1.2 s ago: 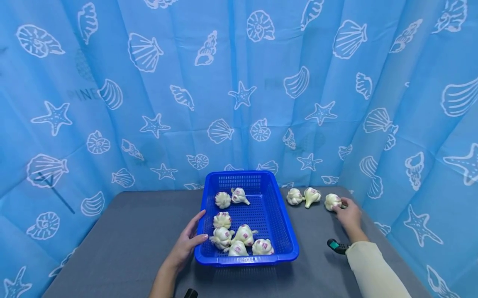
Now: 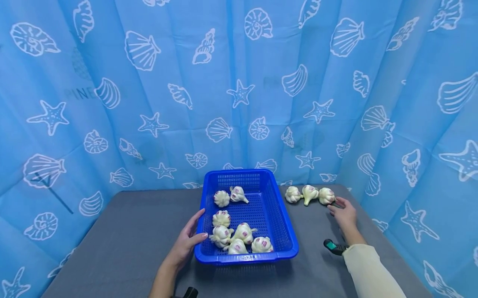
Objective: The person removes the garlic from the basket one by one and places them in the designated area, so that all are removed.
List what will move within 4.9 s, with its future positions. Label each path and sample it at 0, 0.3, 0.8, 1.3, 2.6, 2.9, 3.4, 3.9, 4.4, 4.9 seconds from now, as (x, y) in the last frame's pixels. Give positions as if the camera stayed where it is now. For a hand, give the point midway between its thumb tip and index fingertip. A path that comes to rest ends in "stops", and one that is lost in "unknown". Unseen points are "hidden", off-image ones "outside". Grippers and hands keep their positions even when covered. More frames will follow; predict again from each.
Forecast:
right hand: (339, 203) (336, 204) (323, 198) (305, 191) (261, 198) (253, 204) (245, 211) (242, 217) (242, 224) (242, 226)

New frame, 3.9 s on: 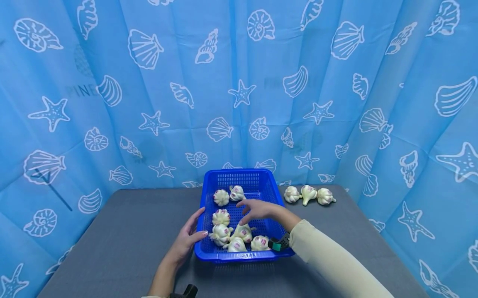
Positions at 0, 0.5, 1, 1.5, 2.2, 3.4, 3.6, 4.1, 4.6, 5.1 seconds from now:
garlic bulb: (243, 232) (243, 232) (243, 231) (244, 223) (246, 205) (259, 186) (262, 185) (275, 182) (288, 185) (296, 192)
right hand: (242, 216) (241, 223) (242, 225) (245, 216) (249, 200) (263, 182) (267, 180) (279, 178) (293, 180) (301, 186)

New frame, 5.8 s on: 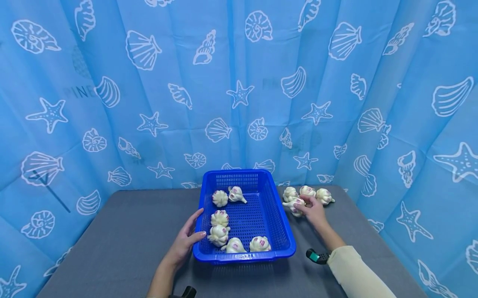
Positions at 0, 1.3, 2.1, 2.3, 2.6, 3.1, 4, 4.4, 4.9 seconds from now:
right hand: (302, 200) (302, 205) (307, 206) (310, 203) (313, 192) (308, 170) (274, 162) (259, 168) (243, 179)

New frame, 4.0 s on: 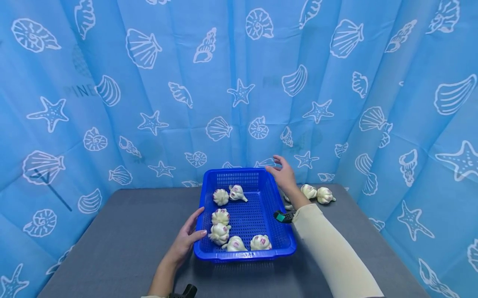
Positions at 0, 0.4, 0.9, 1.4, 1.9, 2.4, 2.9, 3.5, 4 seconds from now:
garlic bulb: (237, 193) (237, 193) (237, 193) (235, 192) (235, 194) (234, 197) (235, 201) (239, 203) (247, 193)
right hand: (275, 161) (259, 167) (244, 178) (236, 190) (235, 196) (235, 200) (237, 200) (239, 202) (246, 192)

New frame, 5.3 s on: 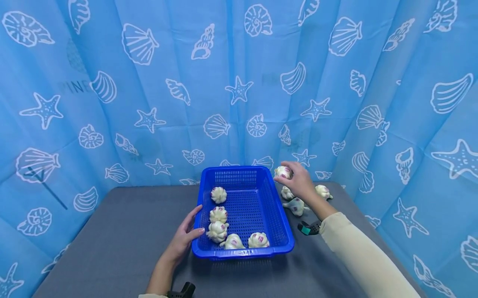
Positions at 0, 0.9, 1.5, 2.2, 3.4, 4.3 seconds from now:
garlic bulb: (283, 174) (304, 188) (313, 198) (313, 204) stops
right hand: (282, 172) (306, 185) (314, 192) (320, 197) (318, 188) (285, 169)

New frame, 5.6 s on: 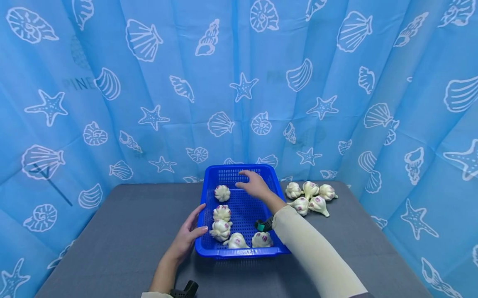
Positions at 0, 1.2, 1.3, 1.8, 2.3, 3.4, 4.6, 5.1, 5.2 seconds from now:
garlic bulb: (222, 193) (221, 192) (221, 192) (220, 192) (220, 197) (225, 200) (245, 191) (257, 184) (261, 182)
right hand: (242, 178) (222, 190) (222, 190) (222, 192) (220, 196) (225, 201) (243, 190) (257, 183) (260, 181)

